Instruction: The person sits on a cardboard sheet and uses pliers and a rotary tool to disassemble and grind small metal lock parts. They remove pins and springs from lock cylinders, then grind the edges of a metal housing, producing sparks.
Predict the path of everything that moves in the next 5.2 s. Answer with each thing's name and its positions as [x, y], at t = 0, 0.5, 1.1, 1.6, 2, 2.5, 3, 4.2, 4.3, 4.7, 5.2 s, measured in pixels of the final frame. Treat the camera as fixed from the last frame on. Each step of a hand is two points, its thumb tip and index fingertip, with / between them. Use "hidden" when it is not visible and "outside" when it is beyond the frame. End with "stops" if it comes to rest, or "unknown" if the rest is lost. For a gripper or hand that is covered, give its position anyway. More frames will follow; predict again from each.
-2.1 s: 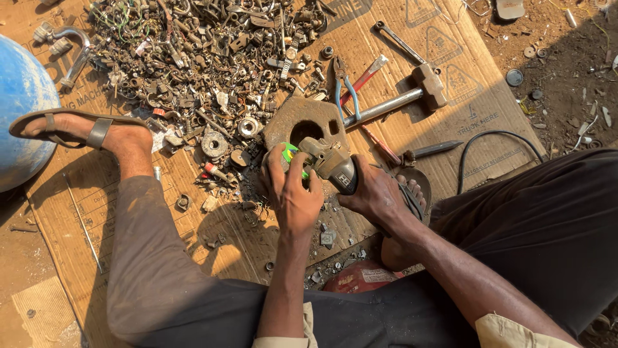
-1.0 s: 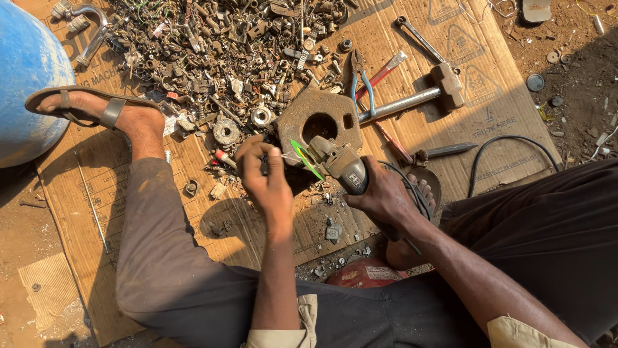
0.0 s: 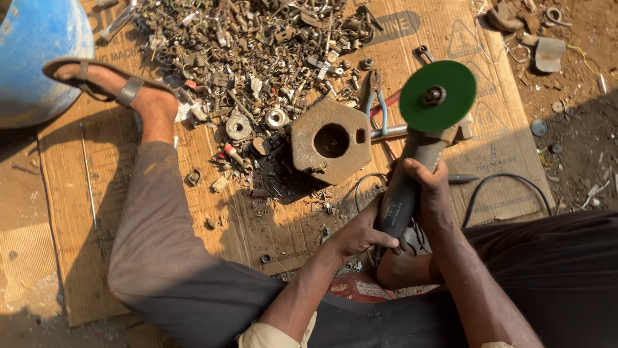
angle grinder with green disc: [417, 159] [399, 171] [365, 185] [368, 185] [368, 184] stops
small metal lock part: [318, 169] [318, 169] [319, 166] [324, 169] [324, 167] [327, 166] [329, 166] [329, 164] [330, 164] [333, 162] [338, 161]
left hand: [396, 244]/[397, 190] [333, 210]/[338, 200] [313, 173]/[309, 161] [318, 173]/[314, 161] [319, 174]/[315, 161] [323, 173]/[318, 162] [322, 172]/[320, 161] [316, 169]/[320, 162] [315, 169]/[320, 163] [316, 166]/[321, 169] [320, 165]/[324, 167]
right hand: [408, 166]/[410, 154] [383, 176]/[397, 163] [351, 203]/[367, 174] [353, 202]/[368, 176] [354, 202]/[369, 176] [355, 201]/[372, 174] [358, 201]/[374, 175] [359, 202]/[376, 177] [359, 203]/[378, 177] [359, 201]/[377, 177] [355, 198]/[373, 174]

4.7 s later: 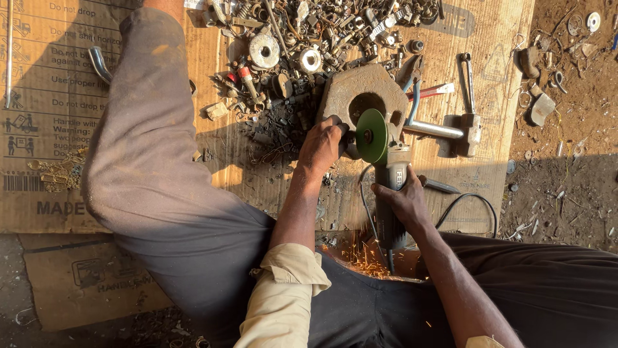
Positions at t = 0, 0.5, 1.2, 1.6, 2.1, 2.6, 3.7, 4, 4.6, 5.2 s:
small metal lock part: [349, 135] [350, 136] [350, 132] [352, 132] [352, 131] [352, 130] [351, 129] [351, 129] [351, 129] [341, 120]
left hand: [333, 134]/[336, 138] [334, 133]/[335, 137] [339, 133]/[343, 125] [335, 130]/[334, 135] [336, 127]/[336, 134] [338, 128]/[339, 130] [335, 125]/[334, 131] [335, 125]/[334, 132] [337, 125]/[339, 128] [327, 124]/[336, 112]

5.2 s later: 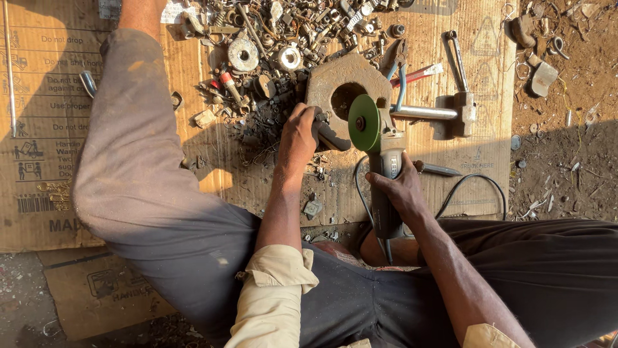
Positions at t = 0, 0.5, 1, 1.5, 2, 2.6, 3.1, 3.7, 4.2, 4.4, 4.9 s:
angle grinder with green disc: [386, 164] [380, 165] [372, 165] [371, 165] [372, 166] [377, 160] stops
left hand: [310, 123]/[317, 110] [307, 119]/[314, 111] [310, 118]/[311, 117] [311, 119]/[311, 121] [311, 119]/[311, 121] [310, 121]/[315, 111] [311, 120]/[316, 118] stops
right hand: [368, 178]/[387, 160] [362, 180]/[380, 160] [358, 181]/[373, 159] [356, 181]/[372, 159] [355, 181]/[373, 159] [359, 175]/[379, 149] stops

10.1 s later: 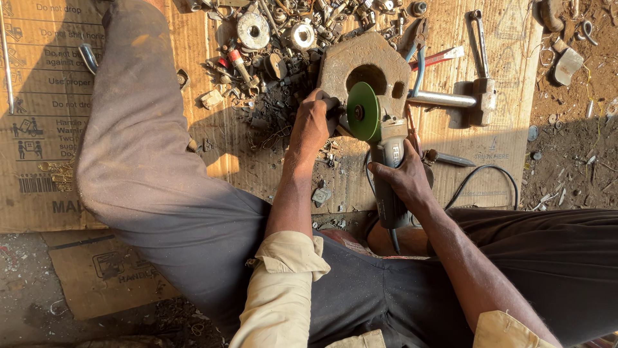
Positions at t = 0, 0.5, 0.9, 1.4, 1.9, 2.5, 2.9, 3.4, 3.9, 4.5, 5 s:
left hand: [321, 110]/[332, 105] [323, 111]/[333, 105] [324, 110]/[332, 106] [325, 113]/[335, 104] [327, 113]/[336, 106] [331, 115]/[336, 106] [338, 116]/[335, 104] [334, 113]/[336, 104] [334, 117]/[338, 104] stops

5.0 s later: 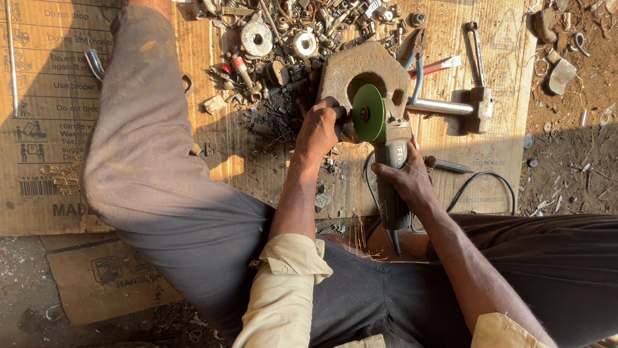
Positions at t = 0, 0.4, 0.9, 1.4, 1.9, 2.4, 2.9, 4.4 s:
angle grinder with green disc: [392, 156] [393, 154] [397, 154] [395, 153] [436, 151] [511, 155] [540, 166] [499, 154]
left hand: [334, 124]/[341, 113] [334, 123]/[341, 114] [333, 121]/[340, 110] [339, 119]/[338, 109] [410, 193]/[409, 169] [453, 214]/[464, 156] [473, 218]/[460, 185] [408, 156]/[399, 143]
right hand: [374, 169]/[392, 147] [374, 169]/[392, 147] [380, 164]/[396, 144] [376, 166]/[391, 144] [427, 142]/[429, 135] [497, 138]/[471, 136] [493, 163]/[498, 160] [465, 171]/[483, 161]

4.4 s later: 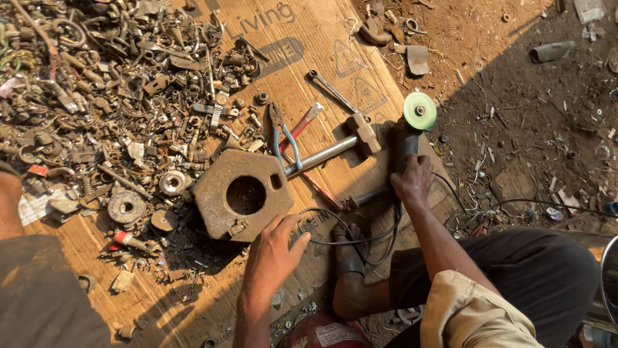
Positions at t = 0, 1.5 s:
angle grinder with green disc: [408, 150] [300, 201]
small metal lock part: [237, 228] [231, 216]
steel punch with mushroomed head: [368, 197] [188, 226]
left hand: [304, 233]/[294, 219] [233, 223]/[222, 215]
right hand: [394, 175]/[404, 155] [218, 220]/[209, 217]

